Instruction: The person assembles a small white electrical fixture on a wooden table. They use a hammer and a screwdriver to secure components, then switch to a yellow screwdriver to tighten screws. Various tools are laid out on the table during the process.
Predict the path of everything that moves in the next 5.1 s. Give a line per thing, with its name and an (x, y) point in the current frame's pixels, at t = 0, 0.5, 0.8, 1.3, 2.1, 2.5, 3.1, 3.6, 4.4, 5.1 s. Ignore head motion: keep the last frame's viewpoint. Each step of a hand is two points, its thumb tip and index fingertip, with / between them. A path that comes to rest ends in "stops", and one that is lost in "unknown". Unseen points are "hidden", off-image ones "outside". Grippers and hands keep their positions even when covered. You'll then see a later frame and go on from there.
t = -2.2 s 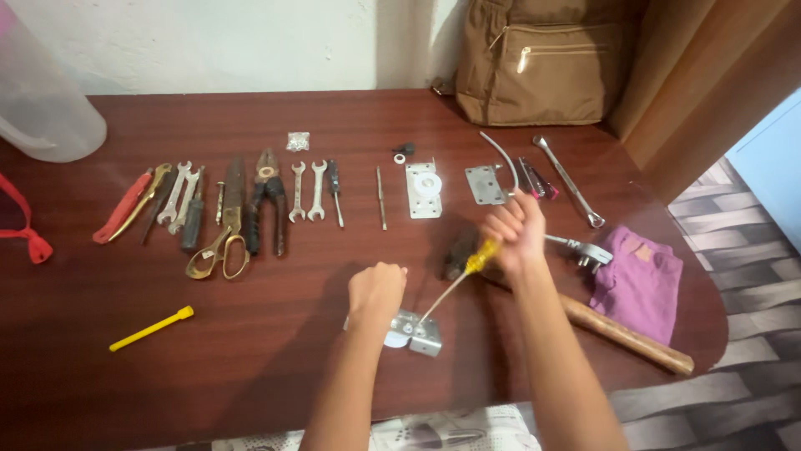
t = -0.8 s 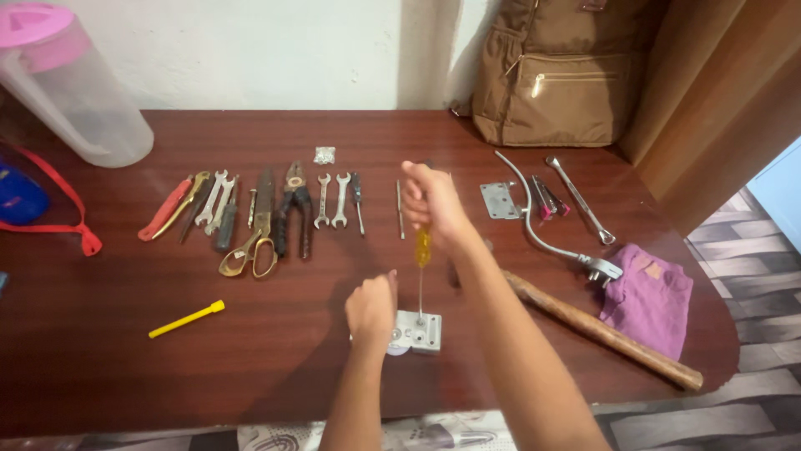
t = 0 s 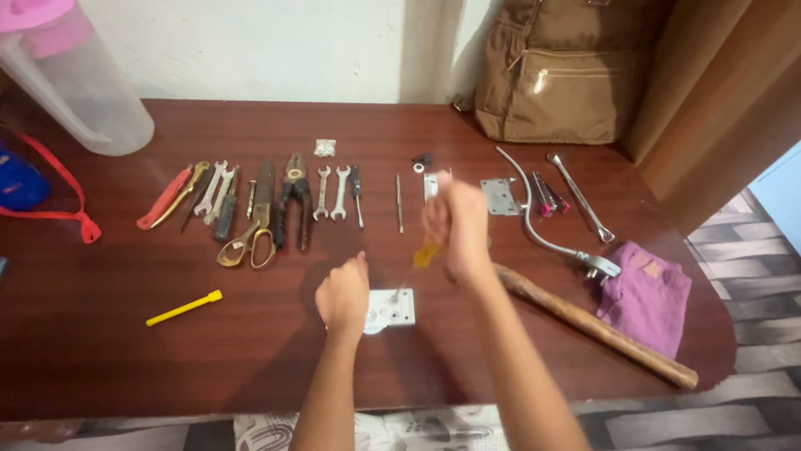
yellow-handled screwdriver: (422, 261) (393, 304) (373, 335) (368, 372) (381, 282) (386, 244) (426, 298) (419, 351) (327, 361) (424, 371)
metal plate with white roller: (374, 309) (370, 307) (366, 303) (360, 301) (363, 309) (361, 323) (342, 330) (340, 332) (350, 305) (382, 330)
left hand: (362, 255)/(359, 277) (354, 261)/(353, 282) (348, 249)/(349, 269) (344, 243)/(343, 265) (345, 259)/(348, 280) (360, 273)/(351, 289) (382, 268)/(355, 284) (392, 282)/(357, 290) (440, 360)/(414, 345) (322, 265)/(341, 294)
right hand: (449, 178)/(451, 223) (363, 211)/(371, 248) (335, 404)/(369, 405) (346, 447)/(347, 449) (293, 182)/(311, 218) (382, 157)/(385, 174) (489, 238)/(479, 257) (495, 337)/(489, 346) outside/(297, 450) (414, 414)/(413, 404)

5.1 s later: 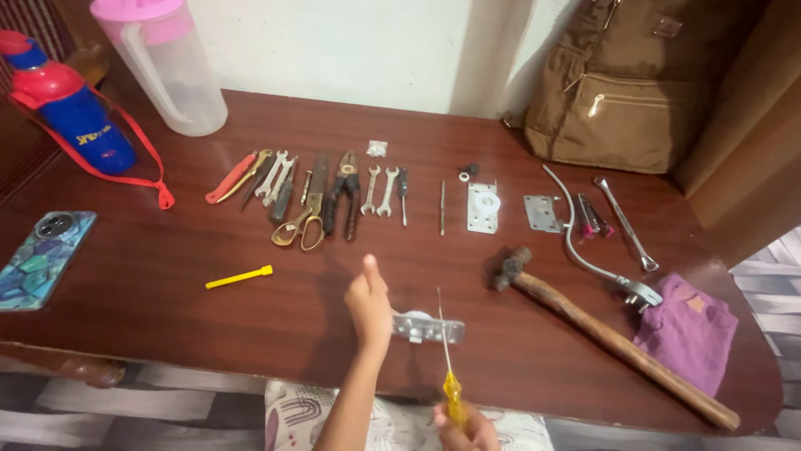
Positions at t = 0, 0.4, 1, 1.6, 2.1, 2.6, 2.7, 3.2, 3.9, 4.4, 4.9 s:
yellow-handled screwdriver: (451, 378) (461, 402) (473, 359) (511, 380) (480, 368) (459, 384) (459, 384) (455, 366) (470, 377) (472, 371) (474, 355)
metal plate with white roller: (419, 327) (420, 323) (421, 322) (425, 329) (418, 320) (415, 313) (414, 314) (416, 311) (420, 306) stops
left hand: (371, 258)/(384, 288) (404, 292)/(394, 309) (404, 293)/(393, 313) (403, 299)/(398, 310) (396, 294)/(392, 306) (385, 287)/(383, 303) (384, 287)/(382, 301) (387, 287)/(387, 300) (412, 315)/(424, 305) stops
right hand: (437, 418)/(436, 409) (453, 419)/(450, 411) (466, 399)/(471, 383) (491, 406)/(508, 387) (486, 410)/(497, 405) (460, 425)/(461, 417) (459, 425)/(456, 423) (462, 407)/(444, 420) (470, 417)/(457, 403) (478, 412)/(476, 381) (471, 419)/(473, 377)

